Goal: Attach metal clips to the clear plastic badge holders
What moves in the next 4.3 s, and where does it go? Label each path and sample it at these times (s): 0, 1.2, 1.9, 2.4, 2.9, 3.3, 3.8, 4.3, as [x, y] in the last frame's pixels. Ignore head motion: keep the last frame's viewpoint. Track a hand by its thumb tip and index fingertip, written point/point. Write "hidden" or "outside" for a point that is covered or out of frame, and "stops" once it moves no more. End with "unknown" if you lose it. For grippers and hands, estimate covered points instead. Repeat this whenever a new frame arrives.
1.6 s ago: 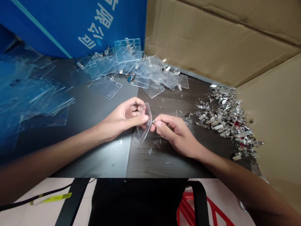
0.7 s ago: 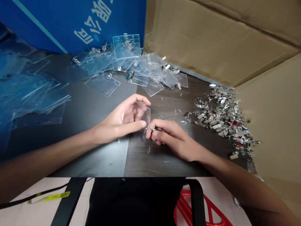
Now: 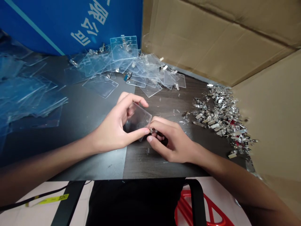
clear plastic badge holder: [139, 121] [146, 111] [139, 65] hidden hidden hidden hidden hidden
silver metal clip: [154, 131] [164, 104] hidden hidden hidden hidden hidden hidden
left hand: [151, 129]/[147, 108] [144, 100]/[140, 104] [139, 52]/[138, 45] unknown
right hand: [148, 140]/[149, 140] [171, 99]/[165, 98] [197, 109]/[184, 104] [188, 109]/[183, 110] [176, 108]/[174, 109] [174, 107]/[172, 108] [173, 107]/[172, 109] [172, 105]/[169, 105]

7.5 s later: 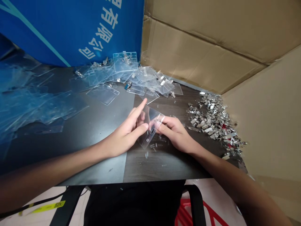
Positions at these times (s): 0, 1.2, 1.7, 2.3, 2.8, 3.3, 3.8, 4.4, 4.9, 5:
clear plastic badge holder: [150, 126] [142, 121] [144, 123] [145, 125] [144, 124] [141, 120] [143, 123] [144, 75] [147, 76] [147, 76]
silver metal clip: hidden [157, 119] [151, 124] [150, 127] [154, 127] [154, 128] [158, 125] hidden hidden hidden
left hand: [148, 124]/[146, 98] [146, 121]/[146, 103] [148, 121]/[144, 105] [150, 124]/[147, 106] [149, 124]/[147, 103] [148, 125]/[141, 101] [146, 119]/[142, 104] [144, 72]/[138, 70] [108, 78]/[105, 74] [92, 82]/[86, 75]
right hand: [153, 125]/[149, 134] [156, 118]/[148, 129] [149, 126]/[149, 136] [147, 129]/[151, 137] [151, 131]/[149, 136] [149, 132]/[149, 137] [154, 127]/[153, 135] [169, 103]/[166, 97] [185, 107]/[187, 105] [187, 108]/[187, 106]

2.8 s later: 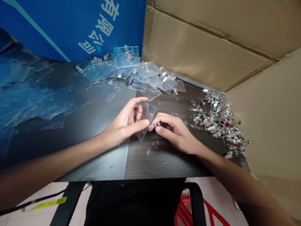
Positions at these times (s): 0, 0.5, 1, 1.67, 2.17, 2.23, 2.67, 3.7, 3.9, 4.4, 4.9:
clear plastic badge holder: [145, 121] [143, 117] [144, 120] [146, 70] [149, 72] stops
clear plastic badge holder: hidden hidden hidden hidden hidden hidden hidden [78, 101] [116, 104] [146, 109] [142, 129]
silver metal clip: hidden hidden hidden hidden hidden hidden hidden [187, 106] [185, 104] [163, 117] [169, 123]
left hand: [151, 121]/[149, 100] [150, 122]/[143, 97] [147, 116]/[144, 101] [146, 66]/[139, 65] [109, 73]/[105, 69] [92, 77]/[86, 70] [57, 88]/[36, 82] [93, 93]/[86, 92] [114, 90]/[108, 88] [139, 113]/[133, 112] [139, 117]/[140, 121]
right hand: [153, 128]/[151, 134] [151, 129]/[151, 134] [156, 124]/[155, 132] [171, 100]/[168, 93] [188, 104]/[190, 102] [189, 105]/[190, 103] [189, 104]/[188, 107] [187, 105]/[185, 105] [182, 104]/[179, 103] [154, 117]/[156, 121] [148, 124]/[155, 133]

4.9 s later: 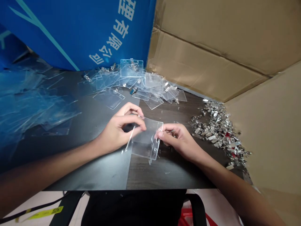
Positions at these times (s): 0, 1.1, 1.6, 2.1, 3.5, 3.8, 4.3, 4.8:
clear plastic badge holder: [146, 138] [140, 123] [140, 126] [143, 131] [146, 136] [143, 135] [144, 134] [143, 132]
silver metal clip: [173, 133] [167, 138] [168, 127] [167, 134] hidden [154, 143] [150, 144] [154, 142]
left hand: [143, 126]/[145, 130] [143, 129]/[141, 116] [145, 129]/[142, 110] [147, 132]/[145, 119] [149, 135]/[146, 121] [149, 135]/[146, 119] [151, 139]/[148, 118] [151, 137]/[146, 114]
right hand: [153, 134]/[158, 142] [161, 123]/[153, 132] [161, 133]/[165, 134] [155, 136]/[158, 139] [150, 152]/[153, 136] [151, 156]/[150, 136] [147, 161]/[152, 147] [150, 159]/[152, 142]

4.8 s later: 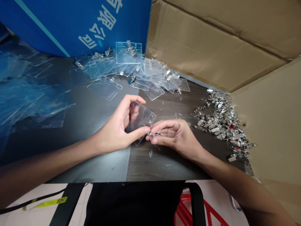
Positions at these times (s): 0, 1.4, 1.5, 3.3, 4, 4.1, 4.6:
clear plastic badge holder: [142, 124] [142, 121] [144, 119] [153, 70] stops
silver metal clip: [153, 134] [163, 121] [165, 119] hidden hidden hidden hidden
left hand: [150, 130]/[145, 104] [146, 114]/[145, 112] [144, 111]/[142, 113] unknown
right hand: [149, 152]/[152, 134] [158, 127]/[159, 122] [159, 123]/[159, 118] [192, 112]/[188, 112] [185, 108]/[183, 107] stops

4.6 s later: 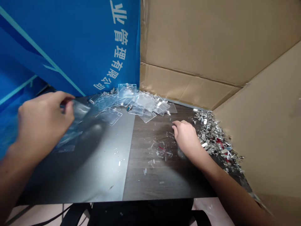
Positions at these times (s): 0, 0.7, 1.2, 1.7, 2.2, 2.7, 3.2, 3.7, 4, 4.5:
clear plastic badge holder: [77, 112] [153, 140] [147, 129] [144, 141] [140, 136] [140, 139] [141, 141] [142, 142] [143, 143] [140, 140]
silver metal clip: hidden hidden [166, 140] [161, 145] [159, 139] [154, 140] [149, 141] [148, 145] stops
left hand: [74, 102]/[75, 100] [144, 131]/[143, 131] [146, 140]/[139, 129] [147, 146]/[148, 126] [142, 141]/[144, 116] [142, 140]/[140, 126] [144, 141]/[141, 129] [145, 144]/[146, 130] [146, 144]/[145, 129] [145, 144]/[144, 124]
right hand: [175, 126]/[173, 127] [156, 136]/[153, 141] [151, 140]/[151, 144] [151, 146]/[152, 151] [155, 146]/[149, 134] [147, 147]/[147, 143] [146, 147]/[150, 144] [144, 151]/[148, 150] [143, 153]/[148, 152] [147, 150]/[145, 153]

